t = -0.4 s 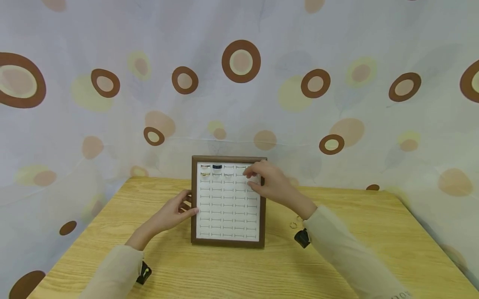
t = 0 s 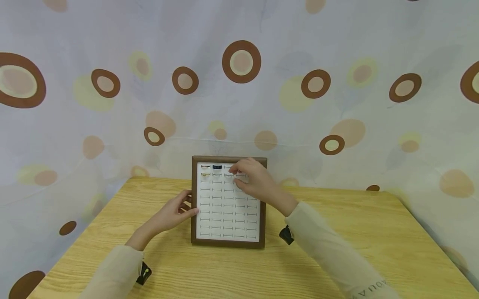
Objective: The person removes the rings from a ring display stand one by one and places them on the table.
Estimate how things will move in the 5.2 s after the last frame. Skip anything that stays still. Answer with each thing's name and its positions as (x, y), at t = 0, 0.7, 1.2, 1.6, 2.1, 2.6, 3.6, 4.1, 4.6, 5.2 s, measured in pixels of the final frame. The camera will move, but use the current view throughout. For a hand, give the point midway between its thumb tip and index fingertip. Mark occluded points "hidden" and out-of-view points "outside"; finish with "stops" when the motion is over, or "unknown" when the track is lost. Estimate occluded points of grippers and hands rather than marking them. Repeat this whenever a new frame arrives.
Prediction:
thin silver ring: (229, 175) (229, 176) (228, 174) (228, 175) (229, 175) (231, 175) (283, 204) (294, 231) (298, 237) (298, 236)
right hand: (238, 175) (233, 173) (232, 173) (233, 173) (233, 175) (236, 173) (285, 202) (296, 228) (300, 234) (300, 233)

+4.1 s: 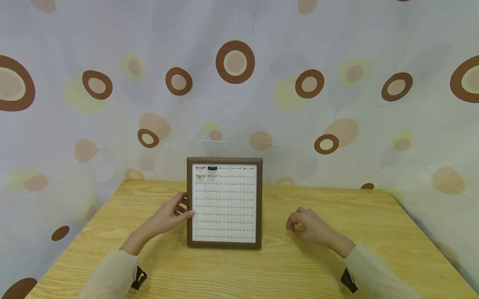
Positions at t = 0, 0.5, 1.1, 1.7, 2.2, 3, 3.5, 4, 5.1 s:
right hand: (292, 227) (296, 234) (297, 233) (295, 227) (285, 201) (251, 178) (228, 171) (217, 168) (216, 167)

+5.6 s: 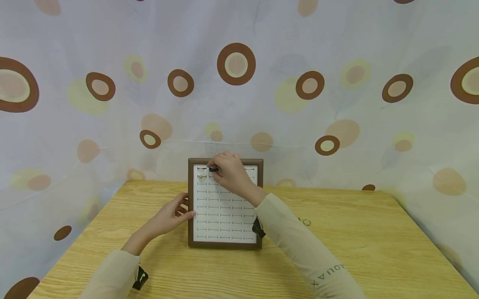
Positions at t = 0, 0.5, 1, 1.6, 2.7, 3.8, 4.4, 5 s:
wide black ring: (213, 169) (214, 170) (214, 171) (213, 172) (253, 185) (284, 213) (285, 217) (285, 217)
right hand: (217, 168) (217, 170) (218, 171) (218, 173) (256, 185) (286, 211) stops

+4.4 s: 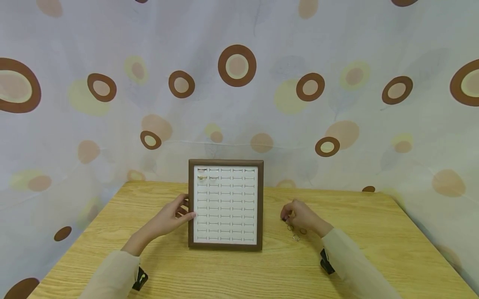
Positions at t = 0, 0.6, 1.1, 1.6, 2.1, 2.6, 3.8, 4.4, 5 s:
right hand: (288, 217) (289, 214) (283, 200) (274, 190) (255, 188) (235, 189) (218, 177) stops

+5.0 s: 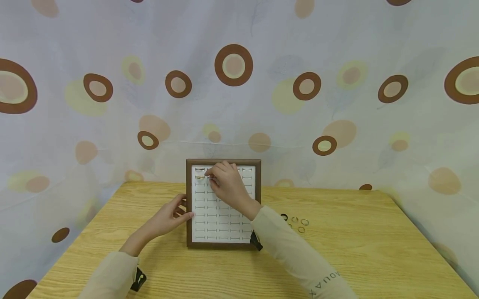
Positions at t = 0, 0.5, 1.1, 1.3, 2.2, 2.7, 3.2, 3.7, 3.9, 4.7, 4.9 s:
slim silver ring: (210, 177) (210, 177) (209, 178) (211, 180) (260, 198) (281, 211) (279, 219) (279, 225) stops
right hand: (215, 176) (215, 177) (215, 177) (218, 179) (264, 196) (283, 207) (283, 216) (282, 221) (282, 221) (280, 213) (279, 204)

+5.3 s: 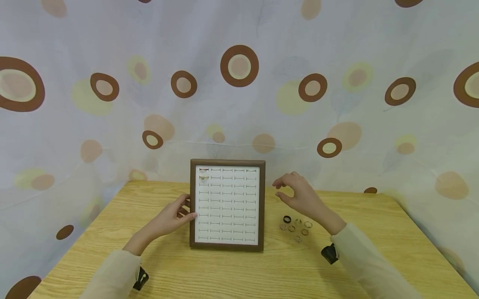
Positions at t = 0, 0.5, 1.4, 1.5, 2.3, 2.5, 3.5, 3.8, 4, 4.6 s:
right hand: (278, 189) (261, 181) (223, 174) (219, 173) (209, 169) stops

